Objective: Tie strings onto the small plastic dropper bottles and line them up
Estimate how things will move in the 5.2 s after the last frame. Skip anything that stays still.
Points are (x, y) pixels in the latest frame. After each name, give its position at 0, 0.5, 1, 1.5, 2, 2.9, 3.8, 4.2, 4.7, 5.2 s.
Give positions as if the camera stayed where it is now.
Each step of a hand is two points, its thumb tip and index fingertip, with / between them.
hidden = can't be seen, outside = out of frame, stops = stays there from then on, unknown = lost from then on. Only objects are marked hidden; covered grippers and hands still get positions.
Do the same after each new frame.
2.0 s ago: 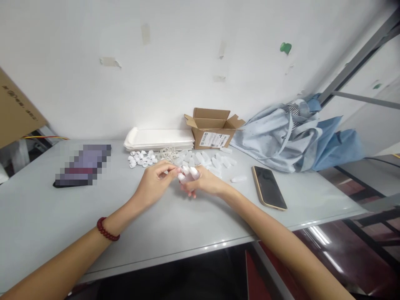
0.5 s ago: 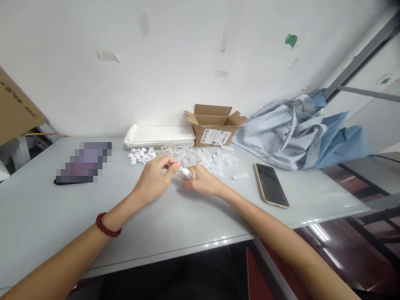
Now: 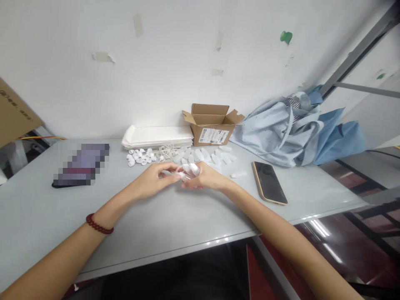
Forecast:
bunch of small plastic dropper bottles: (190, 172) (190, 172) (190, 171) (189, 173) (186, 177) (185, 180) (186, 178) (186, 176) (184, 179) (194, 169)
handful of white bottle caps: hidden hidden hidden (169, 169) (166, 174) (170, 177) (169, 176) (164, 174) (166, 177) (163, 170)
left hand: (181, 175)/(184, 176) (184, 174)/(182, 183) (183, 172)/(180, 182) (175, 161)/(169, 174) (182, 178)/(183, 176) (184, 178)/(183, 180) (186, 181)/(183, 181) (180, 175)/(177, 183) (183, 177)/(175, 187) (170, 160)/(169, 169)
right hand: (184, 187)/(188, 185) (182, 187)/(185, 182) (182, 189)/(184, 181) (181, 191)/(179, 179) (179, 200)/(178, 190) (178, 204)/(180, 189) (180, 202)/(181, 187) (177, 196)/(180, 174) (177, 197)/(178, 174) (201, 164)/(194, 153)

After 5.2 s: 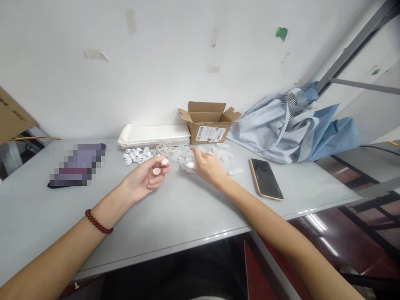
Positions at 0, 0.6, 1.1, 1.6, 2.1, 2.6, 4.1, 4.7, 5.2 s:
bunch of small plastic dropper bottles: (191, 167) (188, 170) (186, 172) stops
handful of white bottle caps: (159, 168) (162, 176) (168, 179) (167, 179) (166, 177) (165, 175) (127, 155) hidden hidden
left hand: (166, 159)/(166, 167) (183, 173)/(181, 175) (181, 178)/(179, 178) (182, 176)/(177, 179) (181, 172)/(176, 186) (174, 166)/(170, 179) (138, 143)/(140, 142) (142, 140)/(145, 135) (177, 175)/(169, 187)
right hand: (198, 162)/(191, 151) (191, 167)/(185, 157) (190, 175)/(187, 169) (191, 172)/(186, 164) (191, 172)/(185, 165) (194, 171)/(185, 162) (188, 173)/(183, 162) (189, 173)/(182, 163) (191, 163)/(184, 164)

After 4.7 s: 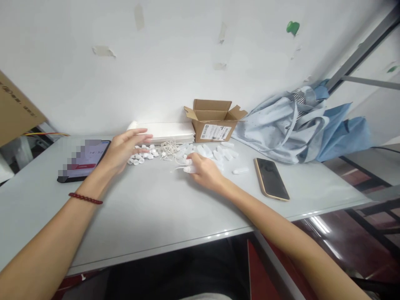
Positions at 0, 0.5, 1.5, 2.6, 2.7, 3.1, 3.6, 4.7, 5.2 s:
bunch of small plastic dropper bottles: (189, 167) (189, 168) (199, 155) hidden hidden hidden hidden hidden hidden
short white string: (179, 168) (181, 173) (169, 146) hidden hidden hidden hidden hidden hidden
left hand: (148, 137)/(151, 132) (182, 173)/(174, 184) (167, 146)/(161, 152) (160, 149)/(159, 142) (161, 150)/(160, 143) (173, 152)/(177, 145) (202, 178)/(197, 158) (199, 175)/(195, 156) (196, 171)/(194, 157)
right hand: (193, 171)/(187, 160) (196, 161)/(189, 162) (196, 157)/(196, 151) (206, 151)/(210, 137) (208, 148)/(211, 134) (228, 172)/(232, 144) (211, 175)/(223, 142) (230, 137)/(232, 138) (231, 149)/(226, 141)

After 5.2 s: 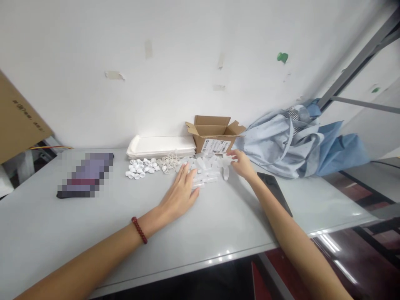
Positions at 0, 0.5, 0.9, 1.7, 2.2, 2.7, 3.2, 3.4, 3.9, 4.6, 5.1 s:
translucent plastic dropper bottle: (226, 172) (229, 173) (220, 163) hidden hidden hidden hidden hidden hidden hidden hidden
translucent plastic dropper bottle: hidden (188, 175) (188, 175) (190, 176) (190, 176) (173, 169) (168, 166) (176, 160) (180, 171) (182, 172) (180, 175)
short white string: hidden hidden hidden hidden (169, 162) (172, 158) (165, 153) (157, 144) (173, 161) (178, 167) (176, 168)
left hand: (198, 187)/(196, 171) (160, 170)/(162, 172) (166, 171)/(166, 175) (168, 166)/(167, 164) (169, 165)/(168, 161) (167, 162)/(166, 158) (160, 159)/(160, 155) (152, 155)/(152, 151) (169, 164)/(170, 159) (176, 167)/(176, 165) (177, 172)/(178, 171)
right hand: (233, 163)/(227, 155) (232, 177)/(225, 175) (221, 166)/(221, 163) (194, 183)/(194, 179) (193, 183)/(193, 179) (172, 174)/(171, 168) (167, 168)/(166, 165) (172, 164)/(172, 161) (178, 176)/(179, 174) (181, 175)/(183, 177) (177, 182)/(175, 166)

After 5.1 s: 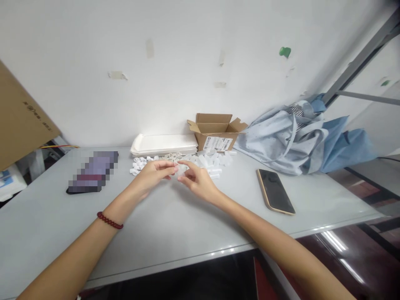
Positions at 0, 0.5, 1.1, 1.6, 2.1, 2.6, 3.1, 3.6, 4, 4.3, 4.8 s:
translucent plastic dropper bottle: (182, 172) (179, 174) (148, 185) (137, 194) (142, 191) (147, 198) stops
translucent plastic dropper bottle: hidden hidden (190, 173) (190, 173) (190, 173) (190, 173) (190, 173) (182, 175) stops
short white string: hidden hidden hidden hidden hidden hidden (169, 165) (177, 170) (177, 168) (178, 166) (180, 170)
left hand: (179, 169)/(180, 168) (184, 183)/(188, 170) (149, 195)/(150, 182) (141, 203)/(145, 190) (148, 200)/(153, 185) (163, 174)/(161, 172) (166, 169)/(172, 168) (178, 173)/(173, 172) (177, 169)/(176, 169) (177, 171)/(175, 170) (179, 173)/(177, 170)
right hand: (179, 178)/(177, 163) (181, 175)/(181, 169) (154, 207)/(153, 187) (150, 223)/(145, 196) (176, 187)/(173, 181) (195, 179)/(191, 175) (200, 183)/(196, 181) (183, 180)/(183, 175) (180, 182)/(182, 177) (180, 182)/(181, 173) (180, 183)/(179, 170)

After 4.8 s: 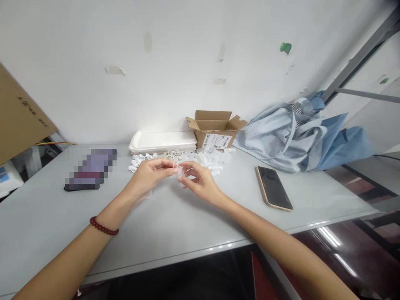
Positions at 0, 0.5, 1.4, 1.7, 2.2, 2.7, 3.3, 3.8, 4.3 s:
translucent plastic dropper bottle: (181, 173) (180, 172) (177, 178) (163, 187) (156, 188) (154, 190) (154, 190) hidden hidden
left hand: (178, 170)/(176, 167) (179, 173)/(175, 166) (180, 185)/(179, 173) (161, 194)/(163, 180) (157, 197)/(158, 182) (151, 200)/(156, 180) (156, 200)/(157, 179) (172, 173)/(179, 172) (171, 173)/(179, 170)
right hand: (179, 180)/(178, 167) (180, 177)/(178, 168) (177, 177)/(178, 174) (168, 199)/(164, 181) (165, 214)/(159, 188) (165, 215)/(159, 192) (166, 216)/(159, 194) (189, 173)/(184, 169) (187, 175)/(186, 175)

